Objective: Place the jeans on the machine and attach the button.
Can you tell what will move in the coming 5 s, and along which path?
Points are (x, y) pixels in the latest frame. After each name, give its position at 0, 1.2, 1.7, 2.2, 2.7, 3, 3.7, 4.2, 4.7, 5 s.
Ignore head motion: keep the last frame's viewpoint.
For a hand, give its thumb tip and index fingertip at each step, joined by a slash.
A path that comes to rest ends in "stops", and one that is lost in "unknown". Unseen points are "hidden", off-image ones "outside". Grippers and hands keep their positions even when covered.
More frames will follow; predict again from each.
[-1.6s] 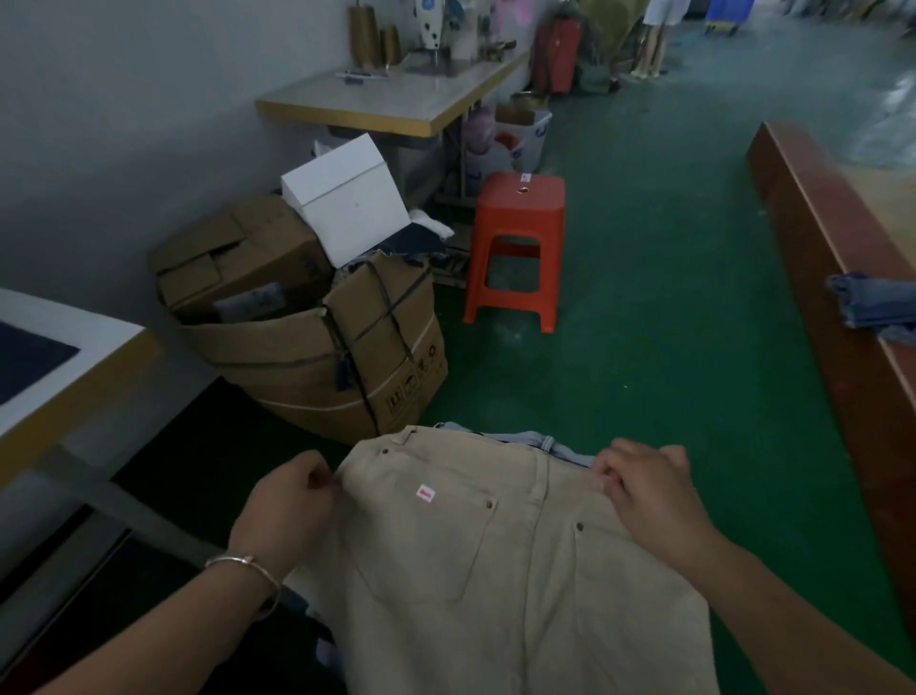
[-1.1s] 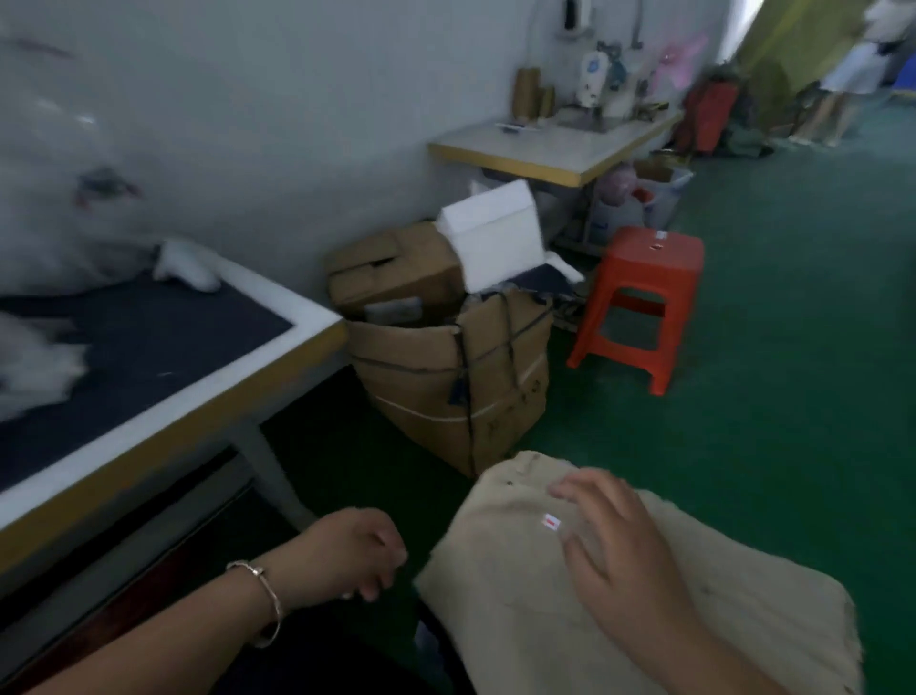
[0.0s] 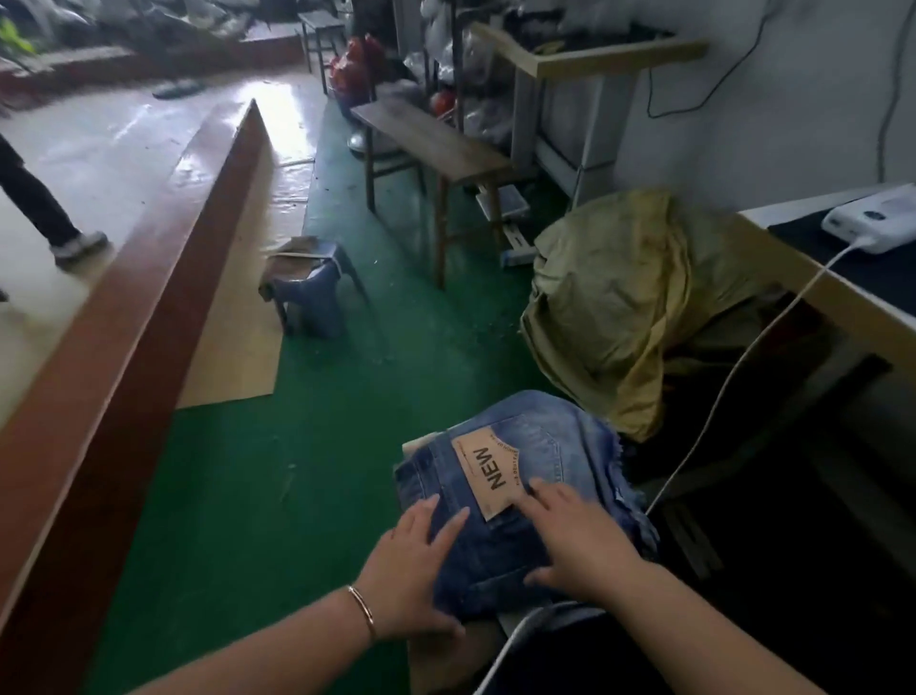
ripped blue denim shorts: (522, 494) (500, 447) (548, 420) (642, 306) (662, 332) (676, 338) (657, 373) (662, 366) (669, 374) (659, 369)
crumpled khaki garment: (418, 446) (418, 446) (504, 528) (489, 521) (477, 515) (495, 520) (449, 529) (431, 498) (491, 507) (491, 506)
left hand: (467, 625)/(461, 500) (386, 352)/(383, 348) (484, 437)/(465, 403) (461, 519)/(453, 456) (435, 506)/(437, 479) (490, 507)/(485, 448) (393, 521)/(398, 493) (384, 457)/(406, 432) (487, 463)/(454, 433) (516, 526)/(509, 480)
right hand: (525, 571)/(512, 485) (541, 489)/(528, 488) (580, 461)/(572, 456) (655, 340)/(649, 344) (678, 360)/(669, 362) (691, 364)/(685, 357) (677, 389)/(663, 396) (681, 386)/(672, 390) (685, 395)/(676, 400) (676, 392)/(664, 400)

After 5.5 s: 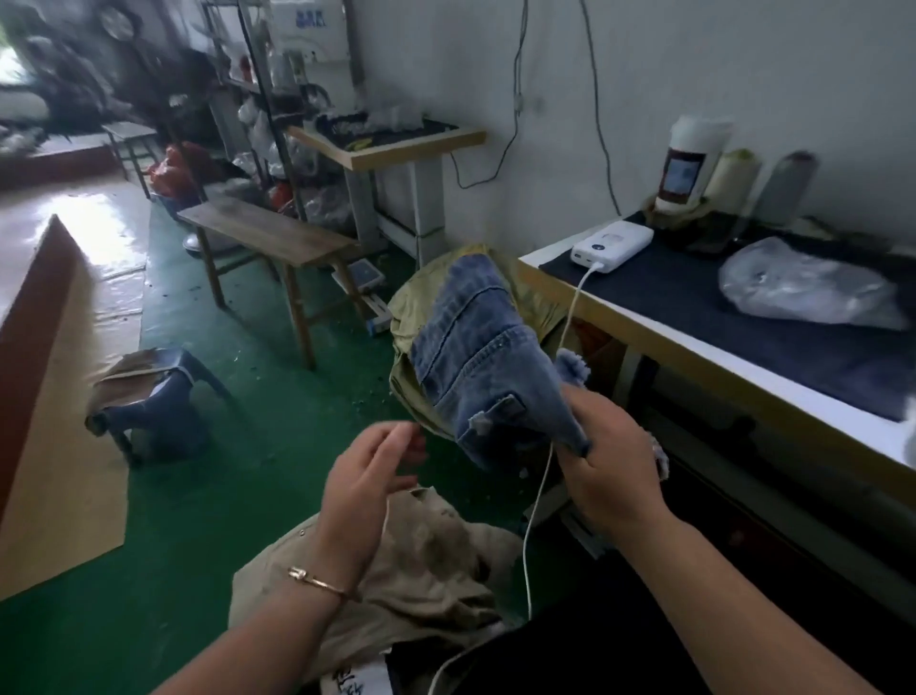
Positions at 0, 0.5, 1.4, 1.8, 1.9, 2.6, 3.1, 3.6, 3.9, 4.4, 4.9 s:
ripped blue denim shorts: (494, 373) (695, 409) outside outside outside outside (806, 436) (761, 386) (733, 415) (737, 411) (735, 406)
left hand: (417, 430)/(425, 424) (658, 386)/(650, 350) outside (842, 473)/(872, 447) (862, 432)/(879, 401) outside (854, 325)/(874, 322) (846, 289)/(824, 300) (836, 321)/(795, 328) stops
right hand: (554, 420)/(530, 399) (803, 487)/(823, 338) unknown

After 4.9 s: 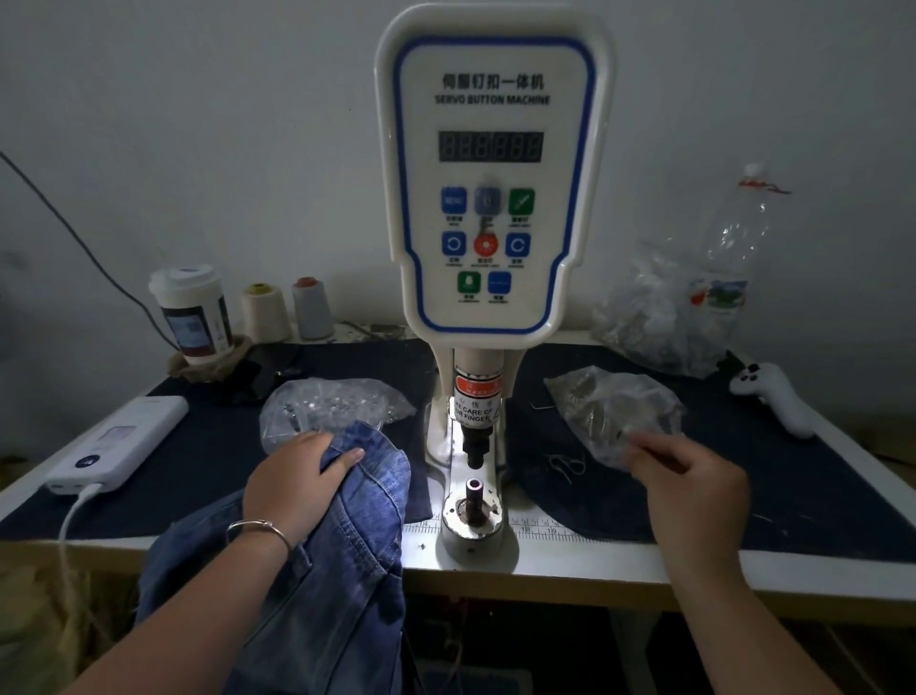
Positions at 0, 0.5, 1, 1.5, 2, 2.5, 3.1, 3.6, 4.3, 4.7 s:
ripped blue denim shorts: (315, 580) (312, 580) (314, 579) (315, 579) (319, 584) (297, 583) (288, 573) stops
small metal button cap: (630, 443) (512, 484) (476, 469) (477, 468) hidden hidden hidden hidden hidden hidden
left hand: (356, 444)/(327, 470) (356, 443)/(329, 467) (356, 443)/(330, 465) (357, 441)/(328, 465) (356, 443)/(324, 471) (321, 454)/(288, 479) (325, 449)/(282, 482) (327, 449)/(291, 481) stops
right hand: (625, 446)/(626, 431) (509, 491)/(508, 480) (475, 476)/(476, 464) (479, 471)/(482, 458) (497, 485)/(500, 464) (318, 395)/(294, 392) (324, 408)/(332, 375) (321, 413)/(332, 377) (327, 406)/(337, 384) (324, 417)/(338, 383)

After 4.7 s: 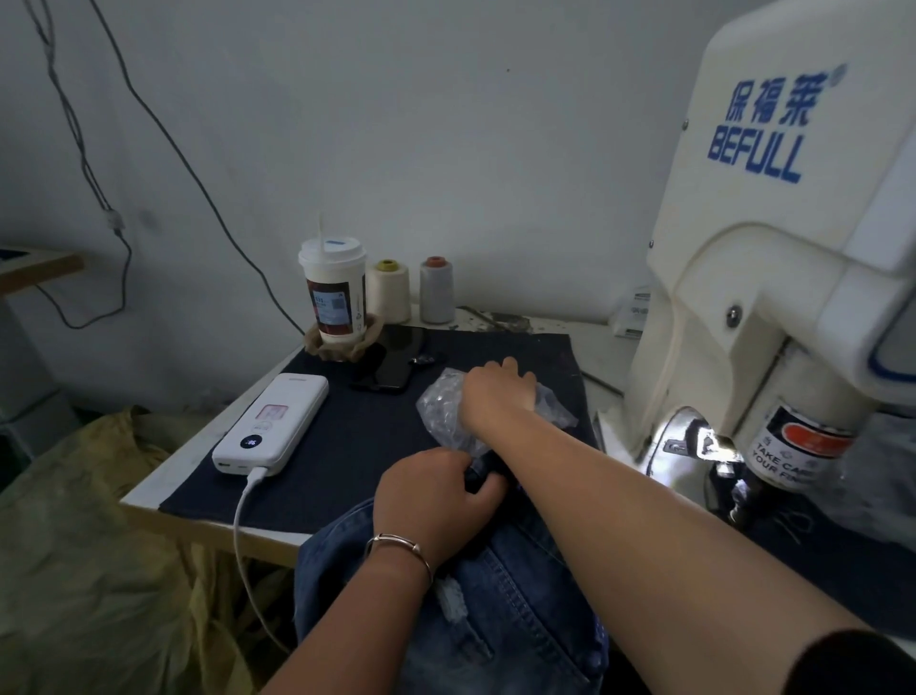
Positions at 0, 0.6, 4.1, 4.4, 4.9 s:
ripped blue denim shorts: (472, 602) (471, 604) (477, 560) (502, 584) (481, 606)
left hand: (502, 461)/(461, 489) (502, 462)/(461, 490) (494, 471)/(464, 493) (515, 478)/(483, 500) (518, 472)/(487, 506)
right hand: (469, 416)/(479, 378) (468, 409)/(477, 378) (804, 550)/(800, 554) (814, 533)/(809, 535) (740, 519)/(739, 523)

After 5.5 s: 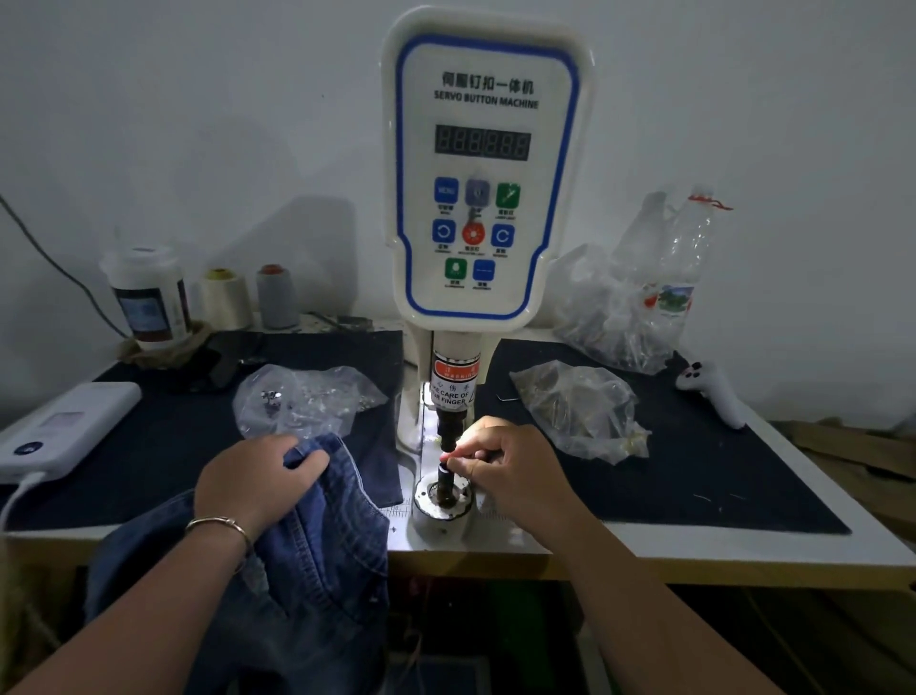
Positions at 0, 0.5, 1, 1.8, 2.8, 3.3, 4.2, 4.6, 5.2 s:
ripped blue denim shorts: (279, 580) (280, 579) (256, 608) outside outside outside (471, 611) (453, 590) (439, 601)
left hand: (315, 444)/(278, 474) (314, 445)/(276, 475) (323, 466)/(300, 488) (507, 486)/(513, 528) outside/(478, 477) outside/(488, 684) (411, 461)/(411, 506) (418, 454)/(399, 489) (405, 478)/(377, 498)
right hand: (445, 459)/(445, 462) (445, 462)/(441, 457) (508, 505)/(506, 517) outside/(563, 647) (556, 686)/(512, 635) (535, 561)/(522, 563) (515, 488)/(498, 489) (498, 456)/(495, 475) (502, 481)/(500, 475)

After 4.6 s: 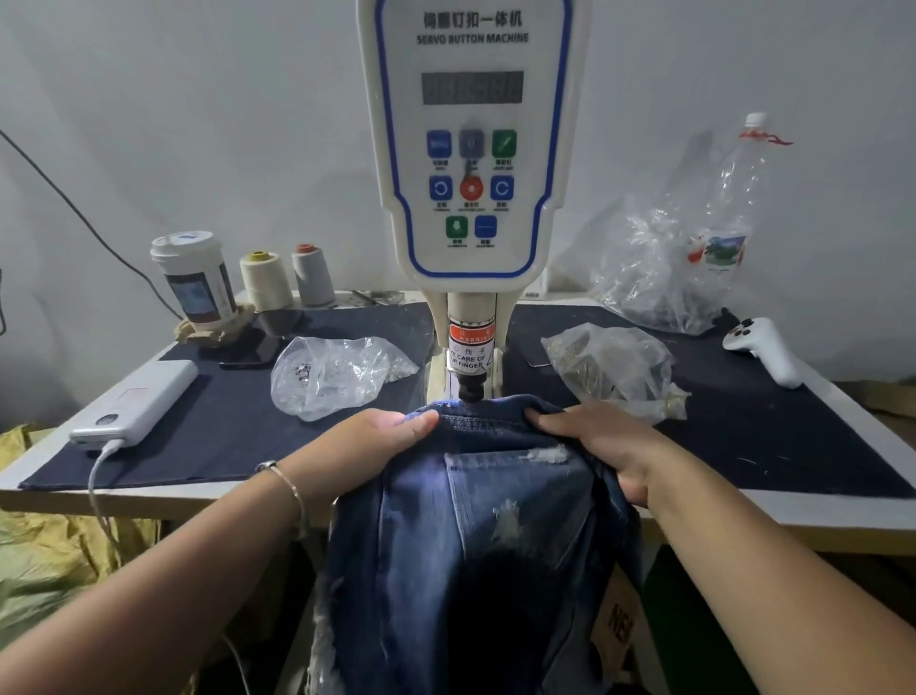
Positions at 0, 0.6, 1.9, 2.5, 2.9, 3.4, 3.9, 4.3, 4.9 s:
ripped blue denim shorts: (479, 545) (464, 553) (470, 526) (474, 523) (479, 524) (476, 532) stops
left hand: (441, 418)/(427, 451) (427, 439)/(404, 459) (442, 393)/(418, 431) (423, 385)/(397, 431) (440, 388)/(416, 433) (428, 398)/(405, 431) (417, 407)/(432, 394) (415, 406)/(432, 396) (414, 408)/(432, 407)
right hand: (521, 419)/(519, 437) (525, 443)/(523, 436) (533, 440)/(529, 444) (520, 388)/(542, 416) (535, 393)/(555, 416) (533, 402)/(568, 439) (534, 406)/(561, 423) stops

